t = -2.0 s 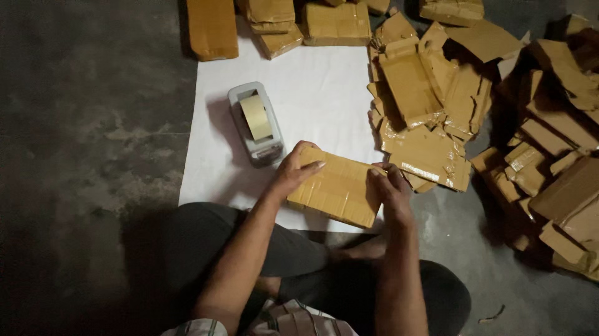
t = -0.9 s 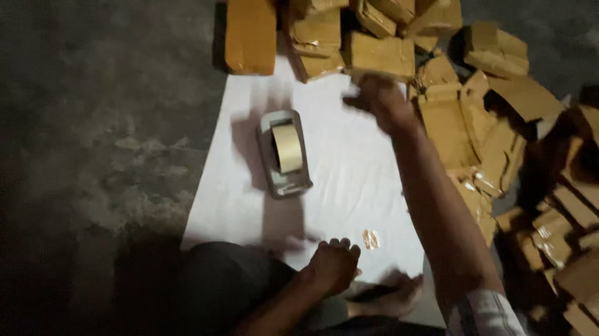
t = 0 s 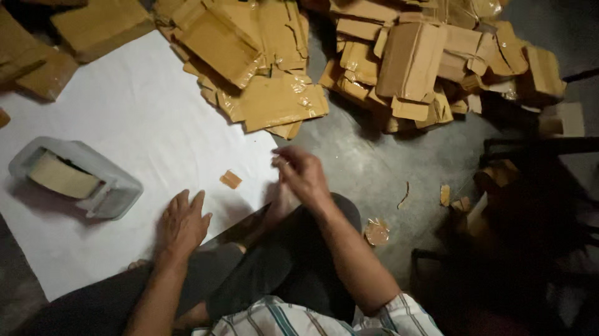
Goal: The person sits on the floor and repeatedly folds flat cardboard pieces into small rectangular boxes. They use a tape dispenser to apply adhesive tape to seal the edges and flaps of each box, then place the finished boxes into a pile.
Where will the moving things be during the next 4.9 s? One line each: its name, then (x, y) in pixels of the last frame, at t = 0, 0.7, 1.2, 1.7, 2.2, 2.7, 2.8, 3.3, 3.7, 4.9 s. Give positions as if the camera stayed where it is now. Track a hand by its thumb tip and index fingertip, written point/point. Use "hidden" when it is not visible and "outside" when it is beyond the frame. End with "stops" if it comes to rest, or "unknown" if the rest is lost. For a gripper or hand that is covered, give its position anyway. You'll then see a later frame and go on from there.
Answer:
cardboard carton with pen mark: (220, 43) (220, 43) (220, 43) (220, 43) (220, 43) (220, 43) (220, 43) (219, 17) (208, 49) (178, 127)
left hand: (211, 215)/(201, 192) (228, 214)/(210, 181) (230, 213)/(210, 181) (231, 214)/(212, 182) (230, 212)/(212, 179) (232, 211)/(213, 178) (228, 209)/(214, 176) (235, 215)/(216, 178) (226, 168)/(205, 157) (131, 161)/(134, 157)
right hand: (277, 161)/(274, 154) (259, 189)/(260, 180) (261, 190)/(262, 180) (260, 190)/(262, 180) (264, 190)/(264, 180) (267, 190)/(265, 179) (268, 180)/(267, 171) (234, 63)/(258, 20) (266, 66)/(221, 80) (251, 113)/(254, 116)

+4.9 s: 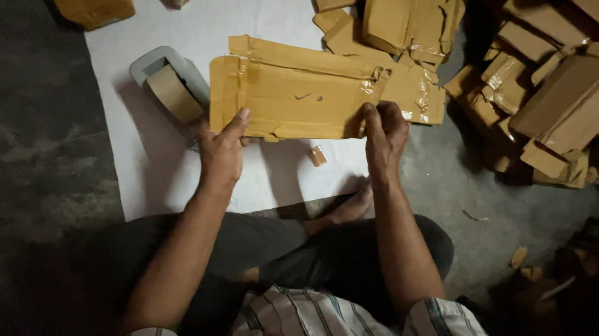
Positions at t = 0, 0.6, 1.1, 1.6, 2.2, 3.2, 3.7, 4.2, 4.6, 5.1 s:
cardboard carton with pen mark: (299, 93) (287, 89) (278, 89) (234, 106) (225, 102) (232, 119) (205, 100) (254, 122) (240, 129) (243, 122)
left hand: (244, 110)/(246, 107) (220, 98)/(217, 95) (203, 91)/(198, 82) (207, 101)/(214, 85) (200, 97)/(205, 85) (239, 120)/(248, 100) (196, 97)/(228, 83) (227, 113)/(257, 106) (215, 113)/(251, 90) (214, 121)/(265, 91)
right hand: (368, 104)/(366, 108) (365, 109)/(366, 114) (354, 116)/(389, 79) (297, 159)/(289, 150) (284, 165)/(292, 152) (306, 156)/(314, 150) (288, 172)/(286, 162) (301, 219)/(297, 207) (316, 220)/(291, 198) (272, 218)/(262, 206)

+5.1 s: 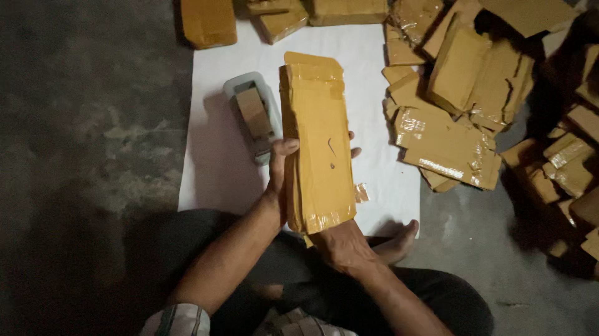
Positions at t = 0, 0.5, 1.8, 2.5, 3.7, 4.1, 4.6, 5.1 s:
cardboard carton with pen mark: (319, 147) (326, 149) (355, 185) (335, 183) (328, 168) (342, 177) (352, 201) (352, 189)
left hand: (294, 141)/(339, 125) (300, 135)/(345, 128) (348, 170)/(331, 144) (291, 124)/(299, 121) (332, 142)/(288, 128) (353, 183)/(338, 121) (343, 180)/(355, 169) (336, 154)/(339, 142)
right hand: (312, 238)/(306, 225) (314, 233)/(308, 218) (333, 211)/(334, 196) (325, 223)/(327, 208) (329, 241)/(333, 226) (375, 216)/(387, 207) (349, 195)/(418, 163) (361, 178)/(406, 153)

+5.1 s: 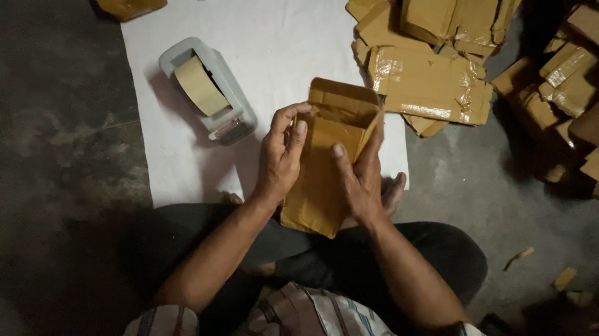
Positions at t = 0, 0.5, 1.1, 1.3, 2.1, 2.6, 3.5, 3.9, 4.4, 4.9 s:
cardboard carton with pen mark: (328, 161) (315, 169) (312, 158) (313, 159) (319, 176) (315, 174) (315, 181) stops
left hand: (302, 124)/(306, 107) (304, 127)/(302, 105) (305, 119)/(300, 104) (306, 120)/(305, 102) (326, 147)/(321, 130) (318, 134)/(316, 131) (304, 129)/(307, 106) (302, 138)/(318, 118) (300, 138)/(316, 130) (320, 141)/(317, 129)
right hand: (335, 147)/(383, 109) (327, 137)/(354, 97) (328, 142)/(369, 102) (326, 141)/(368, 101) (364, 132)/(369, 121) (355, 134)/(350, 127) (357, 140)/(358, 113) (353, 133)/(346, 124) (354, 142)/(338, 134) (379, 122)/(357, 108)

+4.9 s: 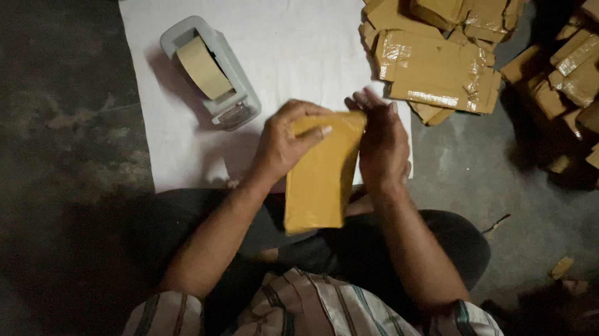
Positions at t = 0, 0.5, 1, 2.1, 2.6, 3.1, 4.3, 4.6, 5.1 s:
cardboard carton with pen mark: (322, 173) (319, 168) (327, 128) (334, 157) (330, 180) (323, 176) (330, 175) (328, 171) (322, 168)
left hand: (328, 128)/(325, 116) (298, 108)/(315, 119) (307, 102)/(309, 85) (354, 135)/(327, 109) (343, 131)/(337, 125) (326, 119)/(320, 123) (356, 192)/(333, 97) (348, 191)/(340, 120) (347, 196)/(330, 99)
right hand: (389, 109)/(367, 95) (333, 159)/(331, 121) (340, 121)/(374, 86) (376, 107)/(361, 111) (371, 121)/(375, 114) (377, 119)/(357, 115) (368, 126)/(359, 126) (366, 120)/(357, 122) (361, 135)/(355, 123)

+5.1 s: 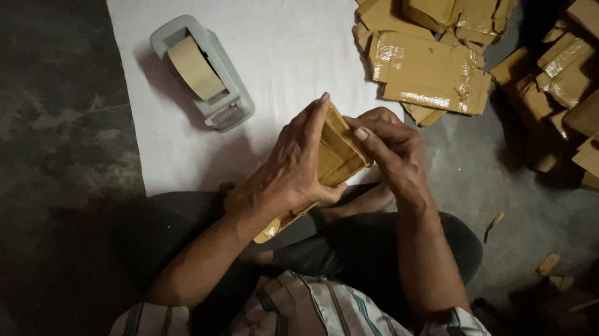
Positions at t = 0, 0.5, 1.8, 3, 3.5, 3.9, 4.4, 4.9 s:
cardboard carton with pen mark: (316, 168) (313, 166) (327, 186) (330, 137) (318, 145) (311, 149) (312, 172) (305, 185)
left hand: (342, 195)/(324, 97) (334, 188)/(316, 104) (321, 116)/(315, 117) (273, 86)/(279, 90) (284, 89)/(285, 72) (275, 89)/(298, 91) (312, 120)/(315, 97) (311, 126)/(312, 119)
right hand: (356, 134)/(349, 122) (335, 156)/(335, 127) (361, 102)/(358, 121) (412, 156)/(387, 91) (338, 115)/(333, 110) (336, 118)/(353, 85) (344, 117)/(341, 111) (339, 127)/(335, 121)

